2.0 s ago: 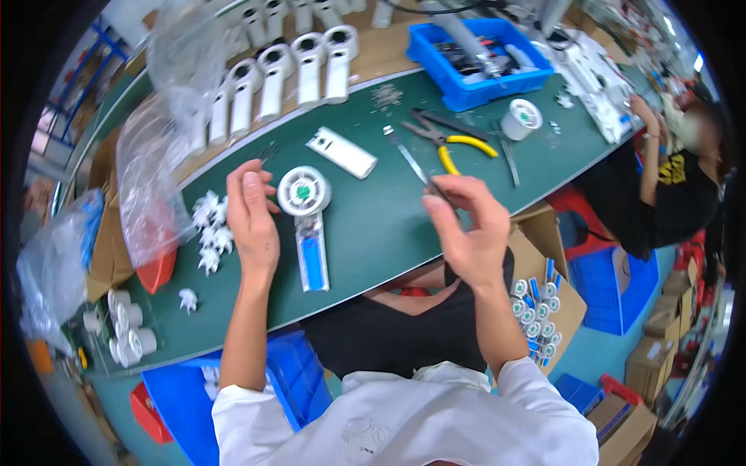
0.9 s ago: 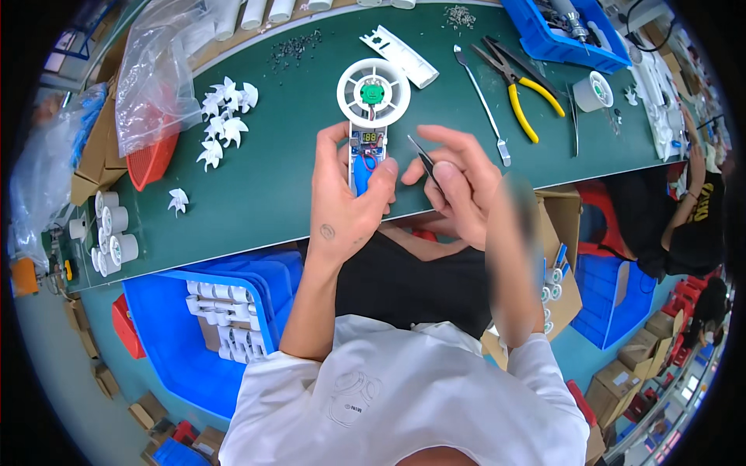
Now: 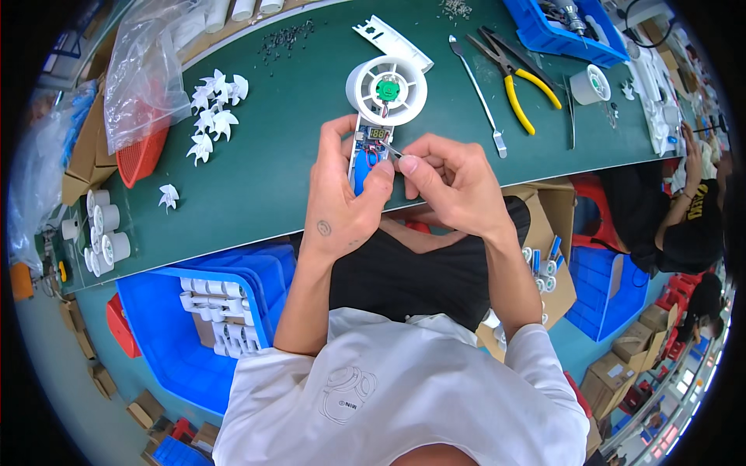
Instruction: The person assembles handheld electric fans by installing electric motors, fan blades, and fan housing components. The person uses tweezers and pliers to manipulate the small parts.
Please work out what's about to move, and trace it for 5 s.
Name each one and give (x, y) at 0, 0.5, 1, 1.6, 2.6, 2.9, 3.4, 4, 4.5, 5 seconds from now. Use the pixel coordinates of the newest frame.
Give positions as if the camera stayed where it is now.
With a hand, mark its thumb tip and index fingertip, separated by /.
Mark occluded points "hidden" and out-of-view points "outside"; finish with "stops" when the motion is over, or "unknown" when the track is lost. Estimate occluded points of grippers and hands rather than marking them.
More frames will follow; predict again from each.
white fan body with blue battery: (374, 137) (377, 141) (375, 141) (377, 145) (348, 141) (365, 138) (375, 138) (361, 129) (433, 207) (418, 222)
white cylindrical motor housing: (388, 90) (390, 96) (385, 94) (389, 95) (349, 90) (372, 88) (383, 93) (357, 78) (391, 151) (367, 181)
metal tweezers: (397, 154) (394, 155) (403, 149) (420, 172) (437, 141) (398, 138) (398, 139) (513, 97) (528, 83) (528, 83)
left hand: (386, 164)/(367, 128) (387, 166)/(368, 131) (389, 164)/(373, 129) (391, 164)/(363, 125) (371, 152)/(359, 132) (385, 152)/(371, 132) (391, 150)/(381, 144) (376, 133)/(376, 132) (382, 229)/(360, 182) (370, 212)/(372, 149)
right hand: (404, 165)/(403, 170) (404, 165)/(401, 172) (414, 157)/(403, 170) (420, 156)/(404, 184) (447, 150)/(445, 137) (411, 146)/(408, 134) (409, 148)/(408, 140) (517, 104)/(518, 91) (408, 199)/(405, 109) (409, 198)/(379, 142)

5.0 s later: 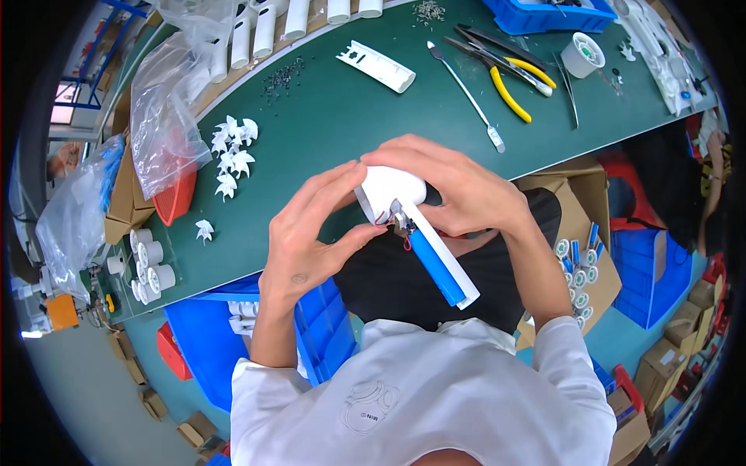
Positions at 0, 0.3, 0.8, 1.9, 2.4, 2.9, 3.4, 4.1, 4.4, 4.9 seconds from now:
white fan body with blue battery: (417, 230) (415, 230) (400, 233) (387, 180) (394, 174) stops
white cylindrical motor housing: (367, 198) (368, 201) hidden (368, 172) stops
left hand: (377, 226)/(365, 168) (370, 229)/(360, 178) (364, 224)/(356, 174) (382, 183)/(353, 139) (387, 187)/(357, 136) stops
right hand: (413, 208)/(370, 161) (412, 207)/(369, 163) (411, 218)/(371, 167) (430, 185)/(403, 160) (424, 192)/(415, 181) (426, 207)/(408, 186) (434, 181)/(421, 171) (435, 206)/(419, 192) (447, 163)/(436, 157) (457, 173)/(453, 166)

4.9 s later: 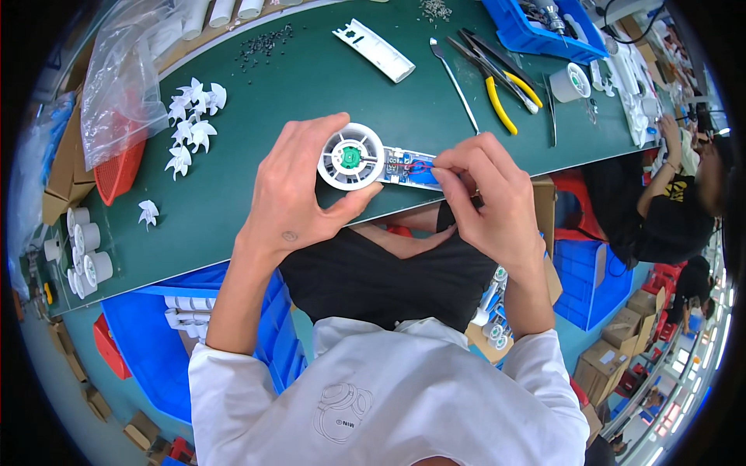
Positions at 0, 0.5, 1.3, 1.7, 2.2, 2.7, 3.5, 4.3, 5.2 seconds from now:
white fan body with blue battery: (399, 167) (415, 128) (402, 145) (404, 147) (436, 106) (425, 110) (320, 65) stops
white cylindrical motor housing: (351, 157) (334, 144) (347, 148) (348, 146) (313, 129) (269, 139) (244, 163) (377, 161) (396, 176)
metal pry tool: (460, 93) (460, 93) (460, 93) (460, 93) (460, 93) (460, 93) (460, 93) (443, 80) (535, 218)
left hand: (369, 183)/(348, 121) (360, 172)/(332, 106) (354, 183)/(345, 114) (356, 181)/(345, 113) (301, 162)/(284, 101) (281, 158)/(267, 98) (197, 173)/(236, 109) (391, 189)/(359, 122) (395, 203)/(390, 140)
right hand: (444, 174)/(444, 166) (393, 199)/(400, 149) (378, 189)/(375, 125) (377, 185)/(378, 119) (400, 168)/(408, 105) (379, 127)/(412, 77) (387, 109)/(386, 74) (454, 99)/(456, 88) (517, 225)/(501, 195)

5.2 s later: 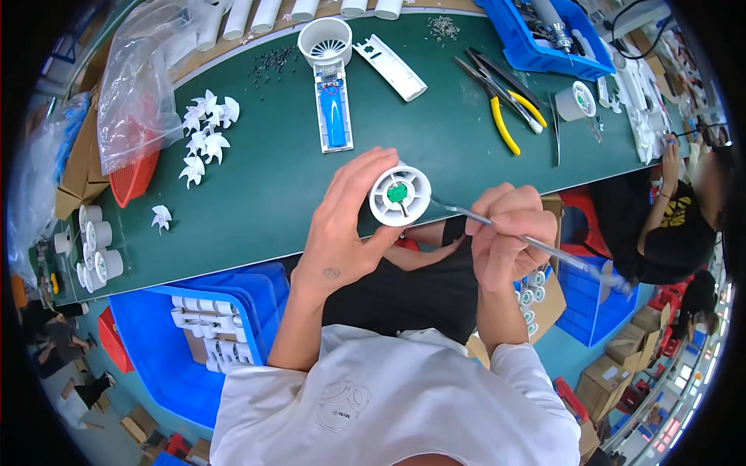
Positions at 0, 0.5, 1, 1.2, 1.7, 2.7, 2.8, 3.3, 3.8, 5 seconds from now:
white cylindrical motor housing: (400, 195) (404, 200) (402, 202) (405, 205) (312, 176) (290, 143) stops
white fan blade: hidden hidden hidden hidden (368, 171) (401, 176) (404, 179) (389, 191) (387, 202) (374, 196)
metal pry tool: (527, 241) (497, 233) (477, 222) (467, 222) (495, 117) (467, 101) stops
black utility knife: (511, 78) (511, 78) (511, 78) (511, 78) (511, 78) (511, 78) (511, 78) (511, 78) (511, 78) (504, 35)
left hand: (399, 219)/(396, 160) (400, 222)/(402, 169) (399, 221)/(403, 173) (400, 221)/(404, 177) (340, 193)/(284, 145) (408, 201)/(385, 162) (407, 199)/(383, 161) (395, 209)/(341, 167) (383, 209)/(346, 171) (379, 202)/(390, 181)
right hand: (510, 247)/(497, 218) (472, 216)/(481, 203) (402, 206)/(426, 196) (410, 195)/(421, 194) (487, 127)/(491, 137) (426, 166)/(416, 166) (424, 171)/(413, 169) (418, 196)/(409, 186) (412, 194)/(409, 198) (514, 53)/(513, 43)

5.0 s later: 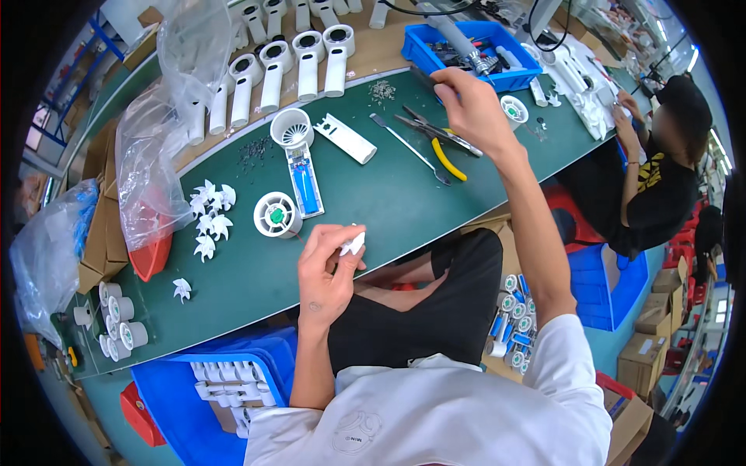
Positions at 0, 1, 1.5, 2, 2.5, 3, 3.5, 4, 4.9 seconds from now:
white fan blade: (353, 243) (385, 292) (392, 285) (391, 275) (405, 280) (400, 278) (393, 277) (370, 271) (389, 281)
black utility knife: (427, 80) (411, 267) (421, 270) (423, 254) (443, 296) (449, 259) (433, 250) (414, 287) (410, 294)
left hand: (358, 248)/(362, 229) (383, 292)/(384, 275) (395, 299)/(386, 269) (393, 290)/(394, 269) (386, 281)/(397, 273) (391, 294)/(381, 280) (402, 291)/(399, 273) (367, 287)/(388, 283) (382, 297)/(399, 285)
right hand: (439, 93)/(437, 84) (421, 273)/(407, 287) (407, 278)/(407, 273) (407, 267)/(406, 263) (418, 283)/(421, 271) (421, 267)/(415, 262) (414, 264)/(409, 267) (429, 280)/(412, 260) (407, 298)/(405, 270)

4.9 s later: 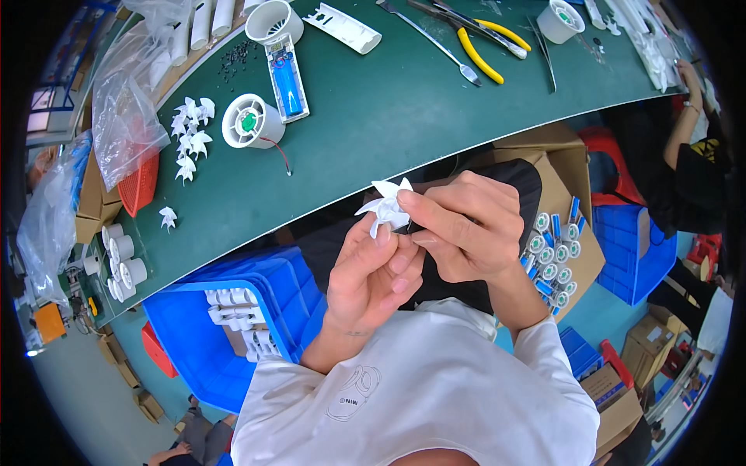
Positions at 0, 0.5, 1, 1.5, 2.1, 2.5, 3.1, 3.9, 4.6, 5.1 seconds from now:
white fan blade: (387, 207) (390, 213) (391, 217) (390, 217) (394, 221) (390, 221) (386, 225) (376, 202) (372, 199) (378, 204)
black utility knife: (410, 228) (410, 235) (414, 239) (413, 240) (415, 245) (416, 242) (419, 242) (452, 184) (395, 225) (400, 228)
left hand: (374, 229)/(399, 215) (378, 235)/(405, 224) (379, 243)/(403, 227) (378, 246)/(406, 241) (379, 251)/(411, 254) (384, 246)/(411, 236) (375, 247)/(403, 230) (386, 219)/(389, 199) (361, 221)/(390, 207) (369, 226)/(395, 218)
right hand: (407, 233)/(404, 195) (408, 239)/(403, 203) (411, 245)/(404, 207) (411, 245)/(403, 209) (411, 252)/(405, 215) (409, 250)/(401, 213) (407, 253)/(396, 222) (408, 193)/(408, 195) (392, 231)/(387, 194) (396, 229)/(387, 199)

